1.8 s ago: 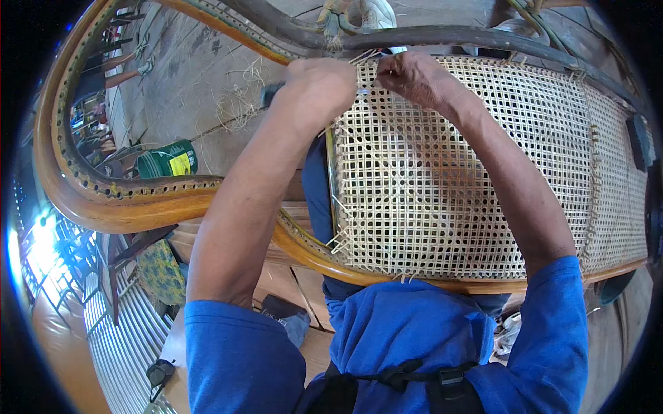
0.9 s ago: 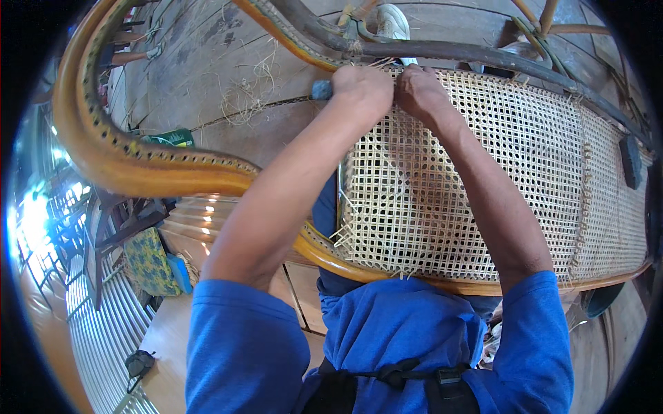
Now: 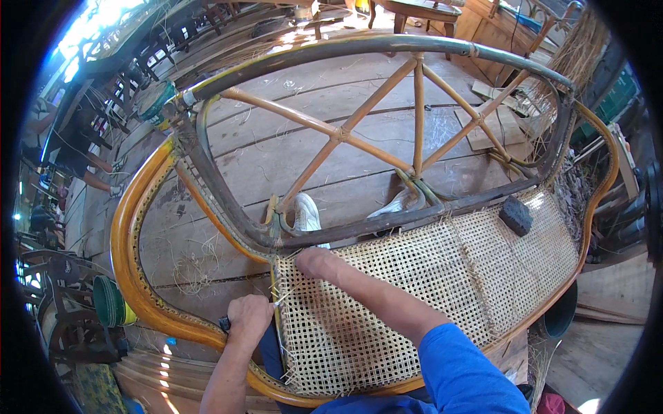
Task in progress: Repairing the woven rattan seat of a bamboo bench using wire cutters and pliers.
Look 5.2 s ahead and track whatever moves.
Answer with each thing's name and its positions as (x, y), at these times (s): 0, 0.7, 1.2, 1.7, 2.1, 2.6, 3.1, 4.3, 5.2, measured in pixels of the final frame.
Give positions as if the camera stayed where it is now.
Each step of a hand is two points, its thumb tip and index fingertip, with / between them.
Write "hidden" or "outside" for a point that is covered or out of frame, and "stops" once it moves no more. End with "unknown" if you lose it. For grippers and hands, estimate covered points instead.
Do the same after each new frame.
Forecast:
small knife with dark wrapped handle: (226, 323) (260, 270) (271, 272) (256, 272) (268, 271) (260, 276) (243, 289) (259, 274) (255, 258)
left hand: (275, 306)/(262, 310) (290, 271)/(290, 271) (296, 279)/(296, 277) (287, 273)/(286, 271) (294, 279)/(293, 275) (293, 281)/(291, 278) (279, 288)/(276, 284) (288, 280)/(288, 277) (292, 275)/(285, 267)
right hand: (305, 271)/(305, 268) (315, 273)/(325, 271) (320, 278)/(317, 272) (316, 276)/(317, 271) (316, 273)/(315, 273) (310, 272)/(313, 270) (306, 276)/(304, 272) (307, 282)/(309, 281) (302, 281)/(302, 273)

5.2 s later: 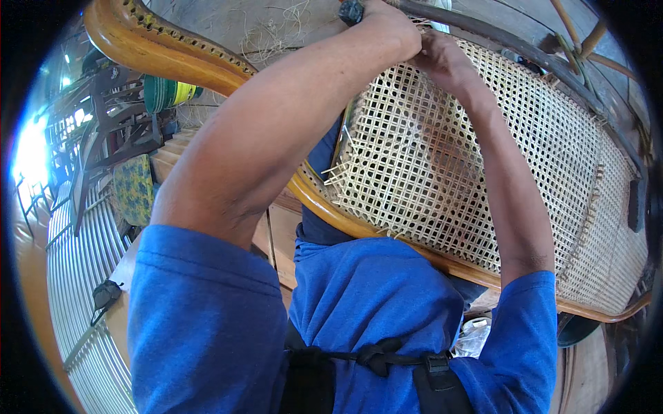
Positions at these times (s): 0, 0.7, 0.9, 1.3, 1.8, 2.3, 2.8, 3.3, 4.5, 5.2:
small knife with dark wrapped handle: (352, 12) (267, 54) (276, 42) (334, 26) (348, 22) (336, 20) (326, 26) (331, 15) (379, 35) (395, 49)
left hand: (397, 48)/(389, 37) (366, 60)/(336, 49) (365, 44)/(347, 45) (386, 46)/(383, 43) (391, 48)/(385, 39) (389, 52)/(384, 46) (384, 56)/(383, 48) (380, 45)/(376, 37) (367, 48)/(362, 45) (375, 55)/(370, 53)
right hand: (406, 62)/(409, 55) (390, 42)/(392, 39) (389, 54)/(393, 55) (398, 64)/(406, 60) (411, 70)/(409, 64) (399, 64)/(401, 59) (401, 68)/(413, 60) (402, 59)/(403, 51) (403, 60)/(396, 53) (400, 64)/(398, 61)

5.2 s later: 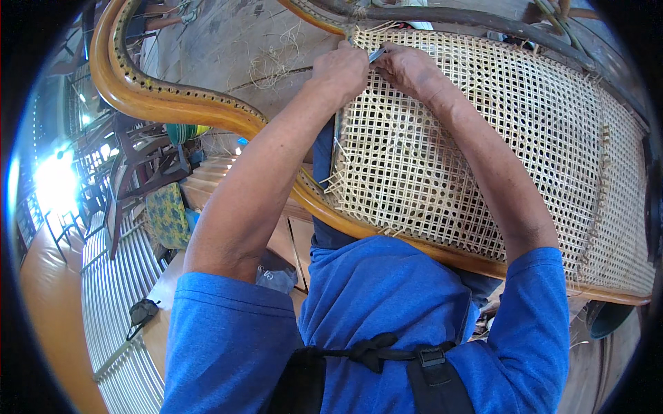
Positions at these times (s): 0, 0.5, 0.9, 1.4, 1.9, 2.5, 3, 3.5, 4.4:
small knife with dark wrapped handle: (374, 56) (372, 58) (359, 61) (373, 59) (372, 60) (334, 67) (333, 78) (345, 83) (339, 73)
left hand: (356, 66)/(352, 65) (359, 72)/(351, 70) (352, 70)/(346, 61) (356, 67)/(351, 62) (360, 72)/(353, 67) (340, 75)/(328, 83) (341, 85)/(338, 94) (349, 91)/(348, 96) (331, 78)/(322, 87)
right hand: (381, 70)/(379, 67) (377, 68)/(380, 66) (376, 69)/(371, 65) (372, 67)/(378, 65) (376, 70)/(381, 69) (367, 60)/(369, 52) (382, 63)/(393, 59) (393, 47)/(404, 53) (374, 74)/(377, 72)

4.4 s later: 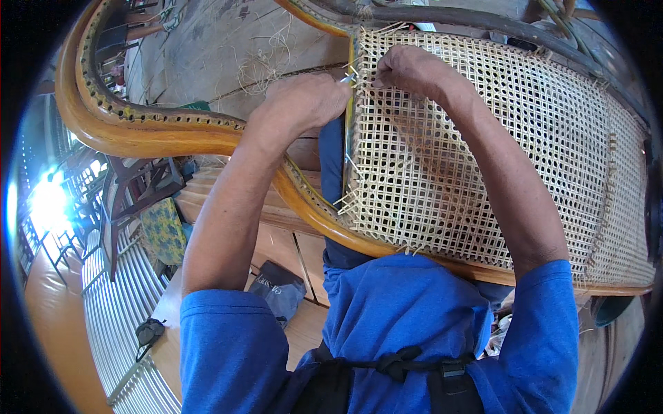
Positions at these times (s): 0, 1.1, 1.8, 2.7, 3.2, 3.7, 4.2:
small knife with dark wrapped handle: (345, 81) hidden hidden (327, 84) (346, 90) stops
left hand: (337, 87)/(325, 96) (351, 86)/(341, 87) (347, 85)/(337, 99) (351, 77)/(342, 101) (354, 101)/(355, 109) (357, 105)/(360, 114) (360, 100)/(364, 107)
right hand: (382, 80)/(384, 78) (373, 68)/(368, 63) (375, 74)/(375, 68) (486, 78)/(486, 80) (481, 80)/(483, 81) (389, 83)/(403, 87) (392, 80)/(396, 81)

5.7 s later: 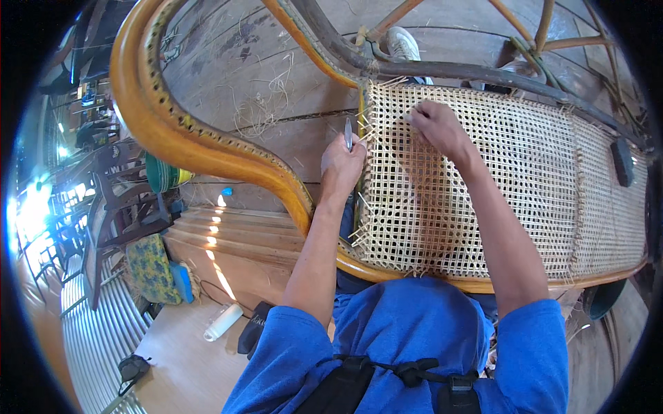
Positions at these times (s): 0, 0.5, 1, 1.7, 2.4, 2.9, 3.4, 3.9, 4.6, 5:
small knife with dark wrapped handle: (348, 137) (359, 137) (358, 140) (357, 235) hidden hidden (503, 314) (498, 302) (491, 300) (400, 240)
long thin rattan strand: hidden hidden hidden hidden (550, 309) (521, 282) (537, 310) (535, 305) (525, 363) (530, 268)
left hand: (358, 142)/(354, 147) (360, 145)/(357, 146) (365, 143)/(357, 146) (368, 196)/(375, 196) (470, 281)/(461, 281) (494, 291)/(491, 286) (503, 321)/(501, 311) (496, 311)/(493, 300) (492, 308)/(487, 297) (437, 214)/(430, 219)
right hand: (409, 119)/(415, 128) (445, 162)/(447, 165) (431, 144)/(430, 128) (517, 265)/(522, 254) (550, 305)/(546, 302) (517, 312)/(519, 303) (491, 342)/(494, 339) (493, 342)/(494, 344) (502, 309)/(504, 301) (539, 321)/(539, 321)

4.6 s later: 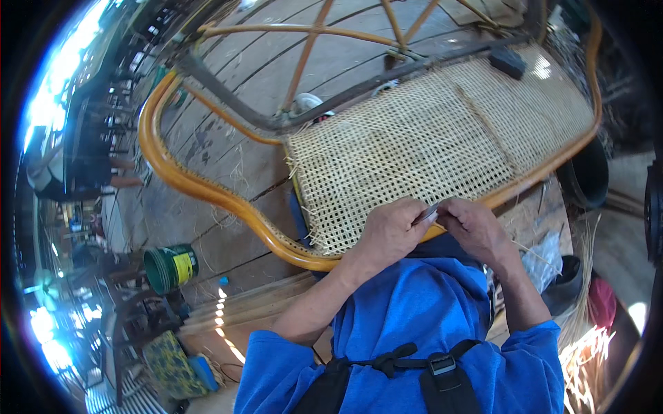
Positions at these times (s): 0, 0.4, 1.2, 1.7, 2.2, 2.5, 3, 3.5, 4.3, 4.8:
small knife with dark wrapped handle: (426, 214) (326, 213) (380, 204) (370, 224) (380, 230) (346, 225) (311, 192) (277, 140) (281, 135) (252, 151)
long thin rattan strand: (518, 246) (470, 185) (502, 166) (482, 201) (411, 225) (374, 220) (328, 178) hidden hidden hidden
left hand: (430, 219)/(423, 215) (343, 182)/(344, 191) (396, 173)/(395, 180) (388, 186)/(388, 194) (386, 232)/(378, 238) (351, 225)/(346, 236) (320, 181)/(323, 187) (280, 145)/(279, 152) (281, 143)/(282, 147) (280, 138)/(281, 139)
right hand: (445, 217)/(442, 210) (531, 227)/(533, 228) (485, 330)/(483, 332) (515, 289)/(511, 289) (378, 175)/(379, 179) (361, 183)/(363, 182) (344, 182)/(329, 176) (308, 121)/(310, 123) (307, 107)/(307, 104) (312, 125)/(316, 128)

